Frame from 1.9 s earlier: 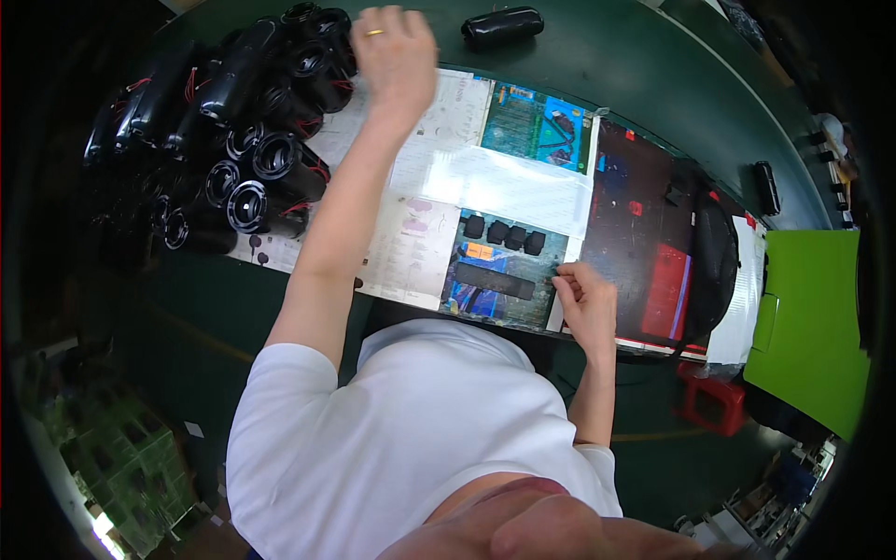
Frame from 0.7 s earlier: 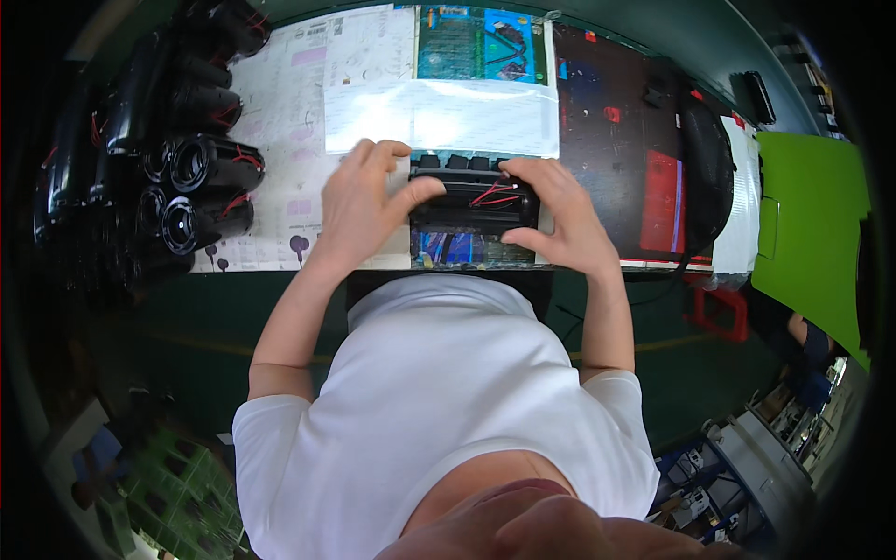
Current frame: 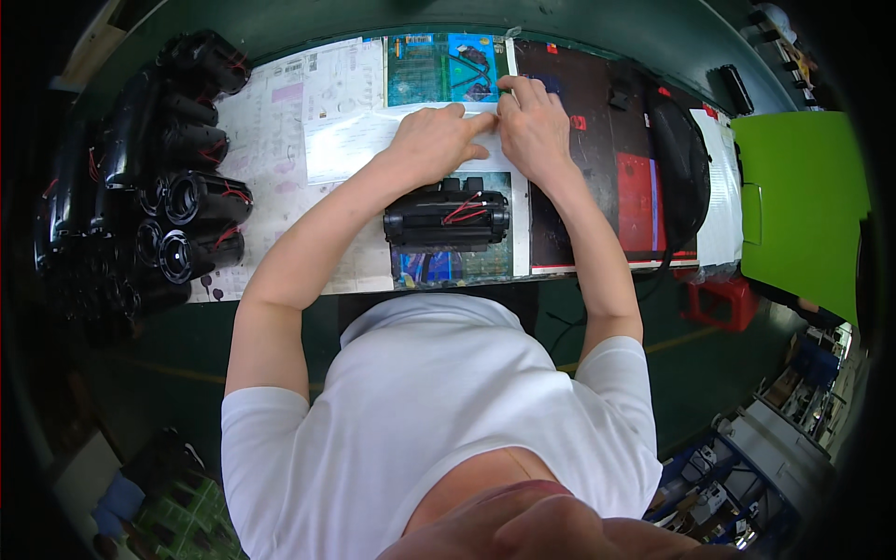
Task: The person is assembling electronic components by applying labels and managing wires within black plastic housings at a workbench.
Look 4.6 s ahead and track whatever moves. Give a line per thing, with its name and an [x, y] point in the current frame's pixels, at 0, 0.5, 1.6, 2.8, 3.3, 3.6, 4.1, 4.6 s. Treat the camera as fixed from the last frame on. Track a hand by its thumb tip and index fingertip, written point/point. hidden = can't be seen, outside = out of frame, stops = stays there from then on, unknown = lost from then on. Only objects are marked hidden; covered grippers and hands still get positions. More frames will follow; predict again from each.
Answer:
left hand: [485, 154]/[490, 121] [464, 159]/[448, 137] [408, 217]/[398, 213] [416, 253]/[408, 191] [411, 206]/[399, 205] [410, 207]/[401, 205] [411, 236]/[400, 234] [414, 237]/[402, 231]
right hand: [507, 116]/[502, 108] [524, 106]/[528, 103] [488, 207]/[491, 202] [449, 205]/[447, 188] [481, 199]/[484, 180] [476, 182]/[477, 167] [487, 230]/[494, 222] [486, 231]/[484, 226]

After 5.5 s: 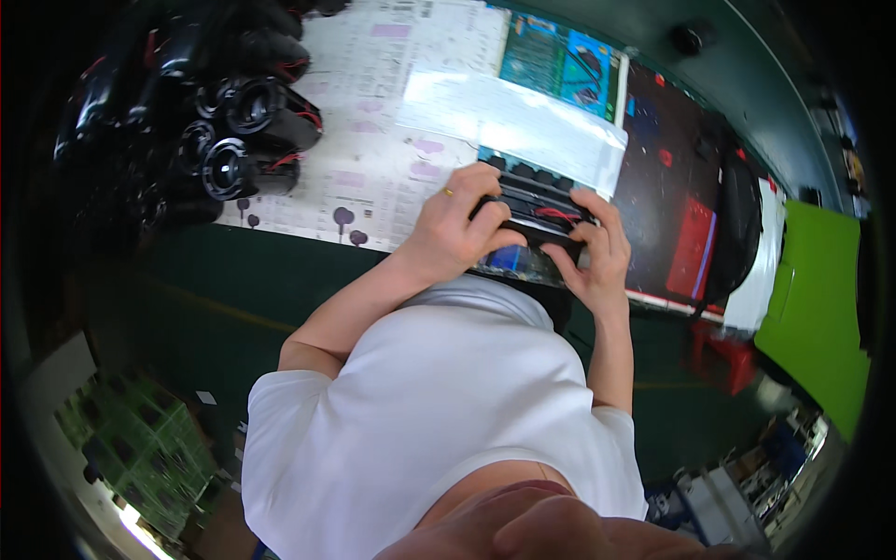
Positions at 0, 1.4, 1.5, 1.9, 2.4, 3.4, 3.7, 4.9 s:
left hand: [516, 241]/[499, 216] [486, 215]/[469, 196] [486, 216]/[466, 198] [470, 149]/[457, 134] [568, 151]/[584, 126] [523, 169]/[506, 162] [495, 193]/[486, 184] [491, 235]/[500, 167]
right hand: [546, 245]/[574, 238] [547, 243]/[557, 186] [545, 244]/[557, 190] [596, 179]/[604, 143] [596, 135]/[597, 129] [598, 168]/[598, 163] [570, 207]/[573, 203] [526, 192]/[530, 176]

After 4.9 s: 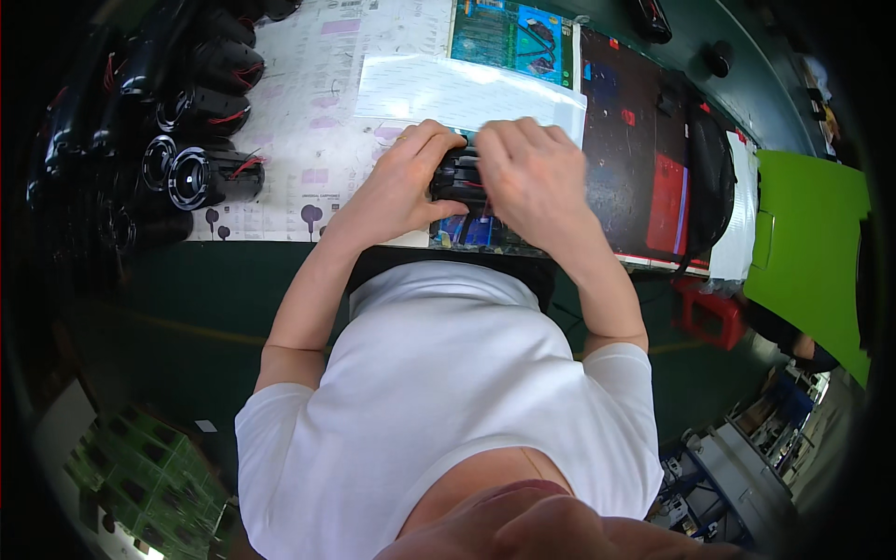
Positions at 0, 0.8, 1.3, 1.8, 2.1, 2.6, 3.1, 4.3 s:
black cylindrical housing with red wires: [487, 179] [497, 185] [496, 178] [493, 186] [496, 182] [497, 181] [515, 166] [675, 20]
left hand: [461, 213]/[461, 143] [460, 159]/[451, 156] [454, 221]/[443, 217] [457, 187]/[445, 185] [447, 188]/[432, 183] [480, 205]/[485, 188] [281, 159]/[248, 153] [385, 168]/[370, 169]
right hand: [490, 165]/[492, 147] [518, 138]/[518, 126] [529, 233]/[536, 225] [533, 197]/[541, 187] [533, 210]/[534, 197] [497, 201]/[504, 191] [556, 196]/[580, 184] [471, 223]/[500, 146]

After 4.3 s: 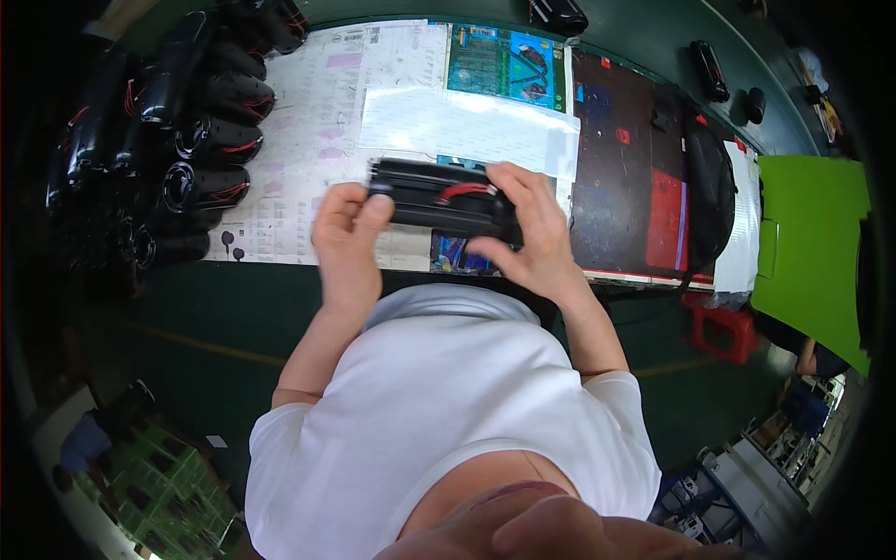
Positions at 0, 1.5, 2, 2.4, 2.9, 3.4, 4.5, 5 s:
left hand: [384, 197]/[371, 198] [515, 143]/[526, 115] [489, 132]/[479, 130] [456, 164]/[445, 163] [455, 194]/[448, 188] [458, 193]/[451, 187] [452, 201]/[443, 188] [456, 228]/[456, 176]
right hand: [467, 247]/[490, 173] [565, 112]/[570, 114] [559, 121]/[559, 117] [528, 174]/[530, 174] [532, 201]/[536, 201] [532, 202]/[542, 202] [537, 201]/[547, 197] [463, 198]/[459, 175]

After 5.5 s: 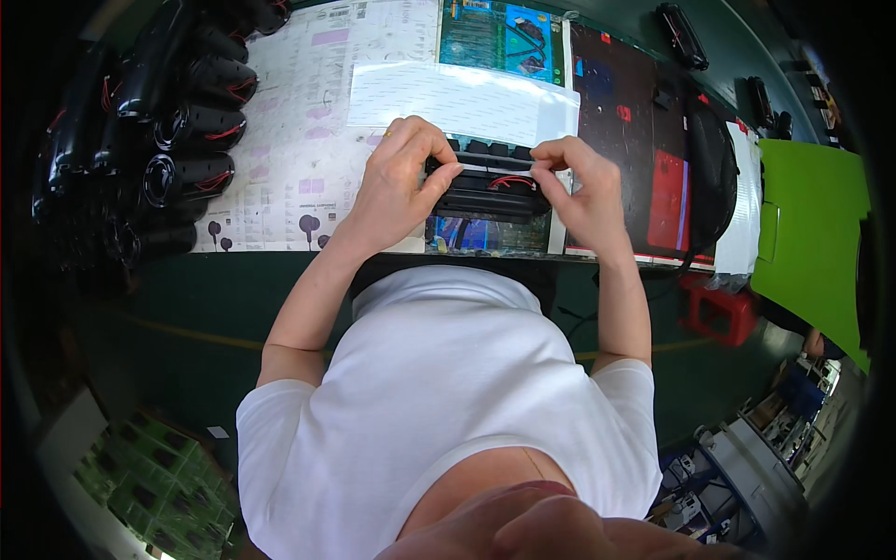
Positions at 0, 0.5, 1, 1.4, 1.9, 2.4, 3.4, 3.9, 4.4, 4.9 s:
left hand: [451, 168]/[443, 163] [438, 174]/[424, 172] [457, 193]/[441, 194] [456, 195]/[437, 192] [477, 212]/[473, 194] [246, 67]/[205, 62] [472, 215]/[463, 163] [462, 198]/[453, 146] [506, 120]/[519, 95] [507, 130]/[514, 94]
right hand: [538, 169]/[539, 157] [530, 145]/[536, 135] [531, 200]/[536, 194] [537, 215]/[538, 201] [494, 203]/[504, 194] [575, 126]/[602, 115] [505, 219]/[518, 169] [523, 206]/[528, 152] [536, 99]/[534, 86] [585, 95]/[586, 92]

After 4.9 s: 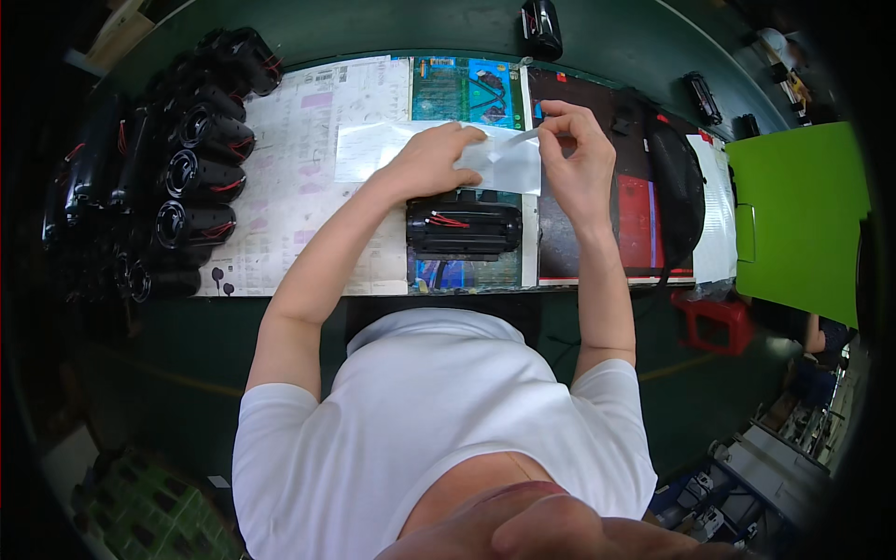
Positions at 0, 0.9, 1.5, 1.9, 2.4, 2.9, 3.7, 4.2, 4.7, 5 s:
left hand: [477, 176]/[481, 141] [430, 216]/[421, 214] [435, 217]/[425, 222] [433, 237]/[416, 197] [430, 232]/[421, 201] [432, 216]/[427, 212] [432, 239]/[421, 239] [423, 243]/[409, 234] [455, 250]/[451, 234] [409, 196]/[383, 174]
right hand: [540, 134]/[541, 131] [505, 215]/[505, 211] [505, 217]/[510, 213] [500, 215]/[514, 207] [490, 218]/[498, 198] [483, 168]/[485, 156] [502, 235]/[509, 226] [512, 250]/[509, 236] [478, 245]/[485, 236] [503, 253]/[523, 238]

